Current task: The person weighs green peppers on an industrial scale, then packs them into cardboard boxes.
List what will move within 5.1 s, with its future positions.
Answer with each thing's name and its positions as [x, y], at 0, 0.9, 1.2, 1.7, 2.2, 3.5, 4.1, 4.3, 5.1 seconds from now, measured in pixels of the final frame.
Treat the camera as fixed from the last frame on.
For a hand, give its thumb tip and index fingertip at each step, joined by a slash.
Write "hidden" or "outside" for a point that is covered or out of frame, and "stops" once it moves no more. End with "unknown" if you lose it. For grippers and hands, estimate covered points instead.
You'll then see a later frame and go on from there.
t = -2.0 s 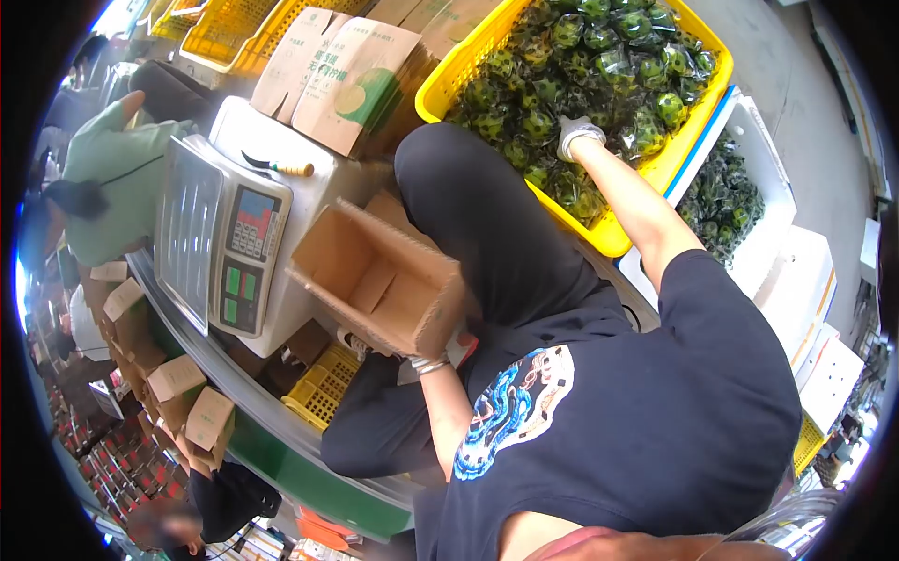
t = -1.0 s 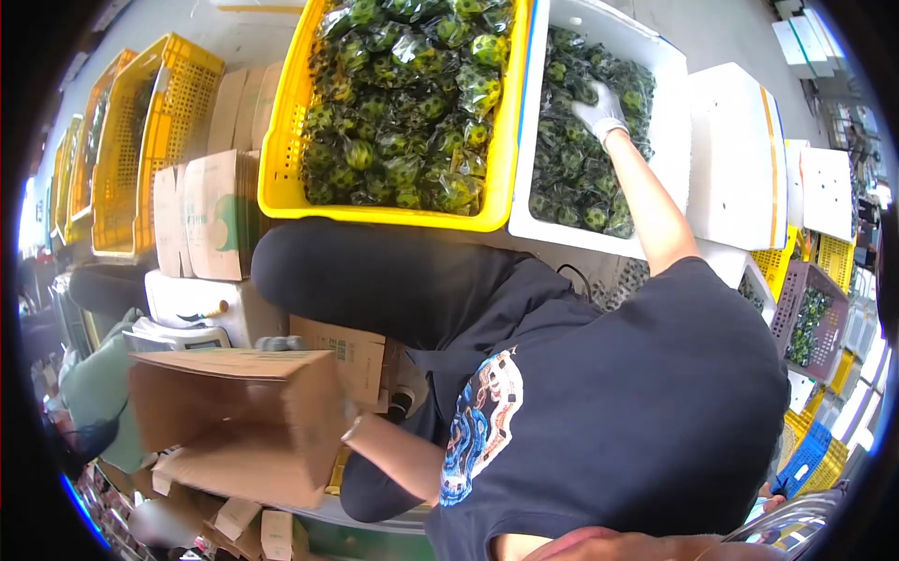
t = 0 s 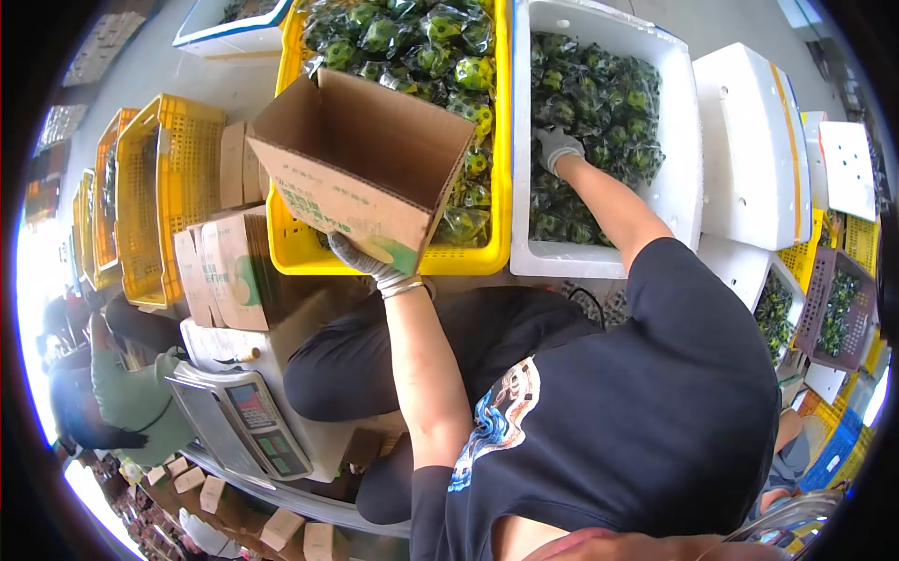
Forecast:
brown cardboard box with green print: [362, 168] [361, 172] [374, 169] [385, 159] [378, 164] [338, 198] [351, 209] [332, 218] [267, 208]
handful of plastic-wrapped green produce: hidden [374, 193] [377, 176] [397, 179] hidden [301, 172] hidden hidden hidden
handful of plastic-wrapped green produce: hidden hidden hidden hidden hidden [364, 223] [384, 198] [359, 203] [327, 208]
plastic-wrapped green produce: hidden hidden hidden hidden hidden hidden [248, 231] [302, 167] [296, 190]
left hand: [328, 236]/[340, 196] [324, 237]/[334, 201] [331, 232]/[337, 199] [340, 224]/[353, 187] [333, 228]/[342, 192] [338, 256]/[347, 210] [317, 268]/[327, 216] [317, 272]/[322, 220] [281, 265]/[283, 232]
right hand: [551, 156]/[539, 129] [532, 181]/[534, 126] [529, 224]/[525, 166] [537, 230]/[522, 171] [531, 220]/[527, 166] [563, 175]/[563, 145] [323, 232]/[241, 172] [324, 289]/[281, 234] [259, 4]/[262, 3]

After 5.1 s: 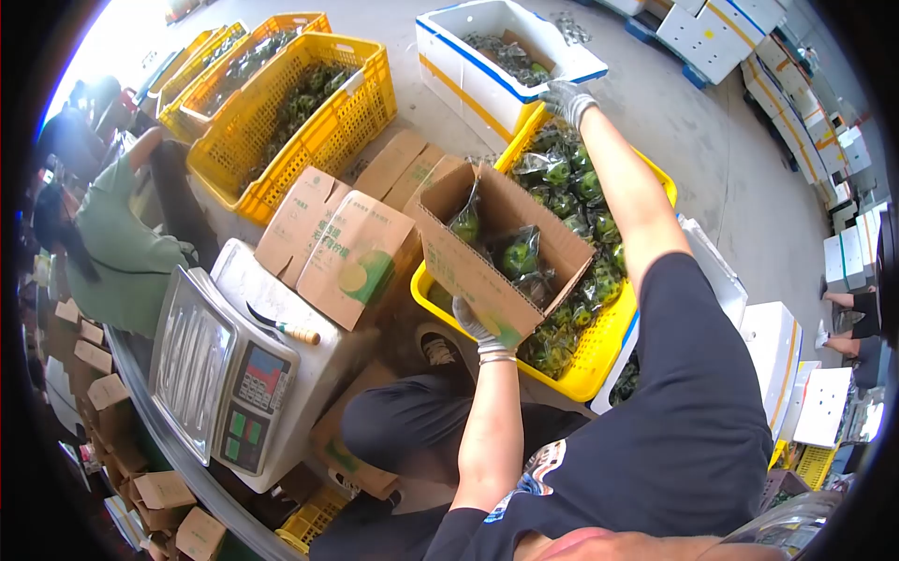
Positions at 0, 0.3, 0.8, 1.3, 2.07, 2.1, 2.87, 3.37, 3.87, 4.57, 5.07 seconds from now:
brown cardboard box with green print: [501, 250] [493, 246] [322, 305] [156, 404] [169, 434] [169, 434] [169, 434] [169, 434] [169, 434] [154, 388] [168, 479]
handful of plastic-wrapped green produce: [534, 288] [539, 262] hidden hidden hidden hidden hidden hidden hidden hidden hidden
plastic-wrapped green produce: [518, 255] [513, 237] [357, 233] [163, 365] hidden hidden hidden hidden hidden hidden hidden
plastic-wrapped green produce: [465, 220] [451, 214] [255, 233] [154, 392] hidden hidden hidden hidden hidden hidden hidden
plastic-wrapped green produce: hidden hidden hidden hidden hidden hidden [135, 476] [154, 480] hidden hidden hidden
left hand: [456, 296]/[470, 272] [457, 301]/[468, 271] [290, 381]/[261, 341] [148, 450]/[132, 439] [176, 493]/[168, 481] [177, 490]/[168, 478] [173, 459]/[150, 453] [164, 488]/[150, 476] [157, 473]/[137, 460] [143, 432]/[137, 412] [174, 547]/[176, 540]
right hand: [550, 85]/[546, 84] [558, 277]/[557, 229] [416, 364]/[389, 319] [216, 350]/[178, 312] [521, 302]/[535, 294] [515, 306]/[529, 299] [148, 465]/[105, 443] [133, 450]/[127, 448] [155, 436]/[151, 422] [180, 398]/[137, 355] [218, 456]/[175, 435]

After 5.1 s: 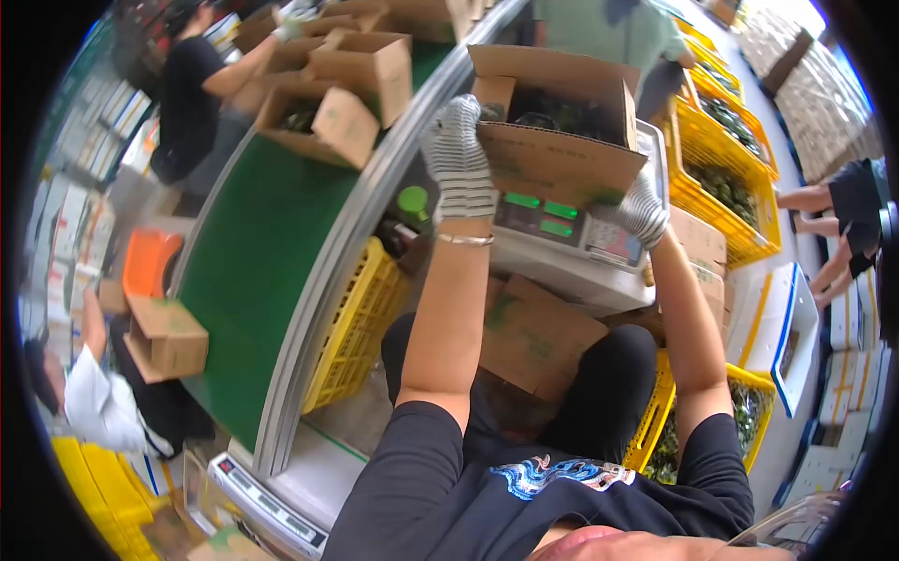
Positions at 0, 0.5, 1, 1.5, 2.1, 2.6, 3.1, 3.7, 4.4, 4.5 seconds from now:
brown cardboard box with green print: [555, 126] [286, 183] stops
brown cardboard box with green print: [541, 337] [541, 337] [541, 337] [547, 347] [550, 342] [538, 344] [525, 346] [560, 363] [559, 362] [557, 355]
left hand: [464, 100]/[479, 110] [320, 187]/[257, 204] [336, 212]/[283, 205] [499, 348]/[486, 332] [489, 355]/[484, 347] [492, 348]/[491, 344] [472, 363]/[475, 347] [503, 343]/[494, 313] [524, 365]/[527, 359] [523, 357]/[524, 352]
right hand: [591, 206]/[599, 151] [339, 224]/[352, 184] [532, 351]/[570, 327] [560, 354]/[605, 343] [568, 349]/[611, 346] [588, 336]/[594, 348] [561, 319]/[552, 324] [603, 326]/[616, 318] [566, 386]/[579, 356] [556, 383]/[565, 361]

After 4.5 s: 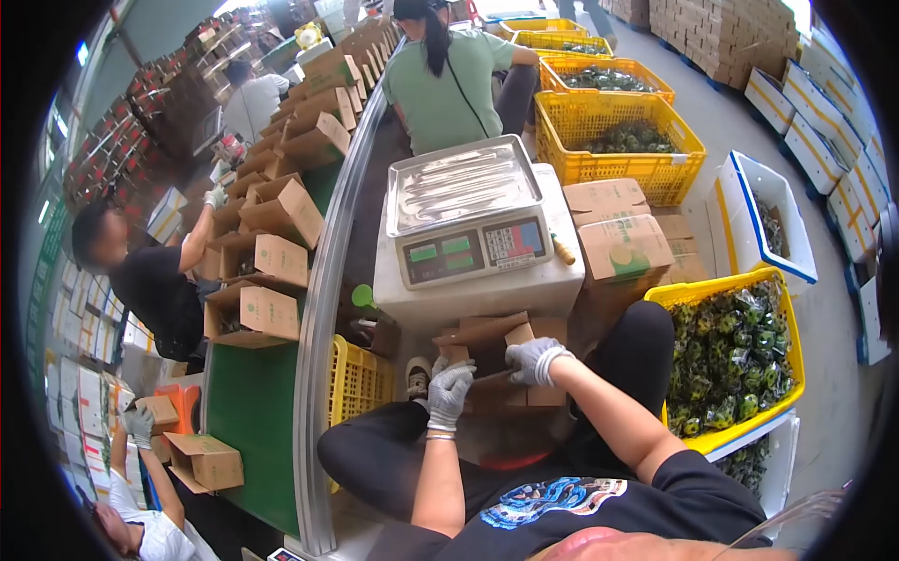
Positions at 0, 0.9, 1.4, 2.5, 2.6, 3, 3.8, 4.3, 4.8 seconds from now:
brown cardboard box with green print: [486, 356] [489, 358] [506, 350] [496, 353] [514, 357] [550, 366] [552, 366] [580, 348] [565, 350]
left hand: [469, 373]/[471, 370] [465, 359]/[445, 345] [495, 346]/[499, 317] [488, 379]/[481, 356] [499, 381]/[497, 364] [505, 381]/[522, 364] [500, 379]/[515, 364] [524, 357]/[548, 343] [509, 362]/[530, 345]
right hand: [509, 383]/[515, 362] [515, 345]/[523, 307] [519, 344]/[533, 307] [644, 494]/[654, 476] [647, 492]/[655, 472] [655, 490]/[663, 469] [653, 488]/[660, 470] [646, 505]/[651, 488] [654, 502]/[665, 484]

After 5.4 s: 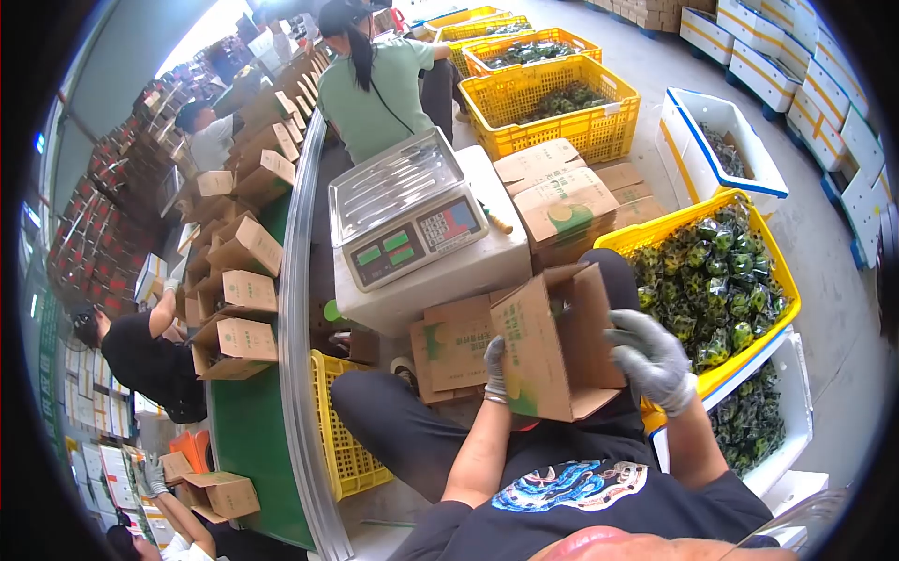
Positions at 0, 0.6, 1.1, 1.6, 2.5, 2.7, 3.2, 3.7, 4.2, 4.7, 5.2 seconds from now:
brown cardboard box with green print: [556, 342] [537, 330] [539, 335] [541, 330] [534, 338] [527, 341] [518, 360] [535, 359] [511, 351] [493, 363] [525, 352]
handful of plastic-wrapped green produce: hidden [532, 341] [533, 343] [532, 339] [527, 344] [522, 345] [518, 350] [524, 345] [512, 332] hidden hidden
handful of plastic-wrapped green produce: hidden hidden hidden hidden hidden hidden hidden [726, 420] [514, 380] [507, 354] [526, 365]
right hand: [619, 356]/[616, 321] [678, 477]/[700, 460] [671, 467]/[675, 451] [666, 454]/[663, 447] [660, 428]/[656, 422] [657, 425]/[653, 419] [658, 430]/[653, 425] [742, 408]/[731, 390] [603, 330]/[596, 304] [635, 300]/[642, 288] [547, 333]/[550, 291]

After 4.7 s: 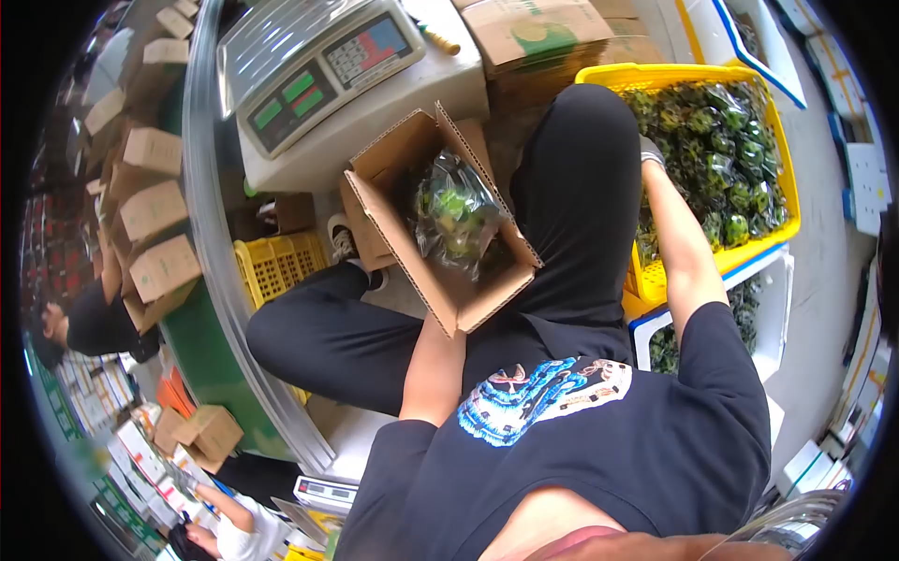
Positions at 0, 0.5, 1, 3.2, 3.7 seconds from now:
brown cardboard box with green print: [441, 220] [479, 207] [368, 94] hidden [251, 38]
handful of plastic-wrapped green produce: [457, 213] [482, 228] [418, 102] hidden hidden
plastic-wrapped green produce: hidden [513, 183] [319, 93] hidden hidden
left hand: [441, 211]/[471, 194] [436, 196]/[464, 176] [290, 207]/[294, 157] [164, 204]/[171, 210] [170, 174]/[170, 166]
right hand: [618, 149]/[627, 136] [519, 243]/[532, 176] [420, 237]/[397, 164] [673, 297]/[676, 284] [675, 306]/[678, 287]

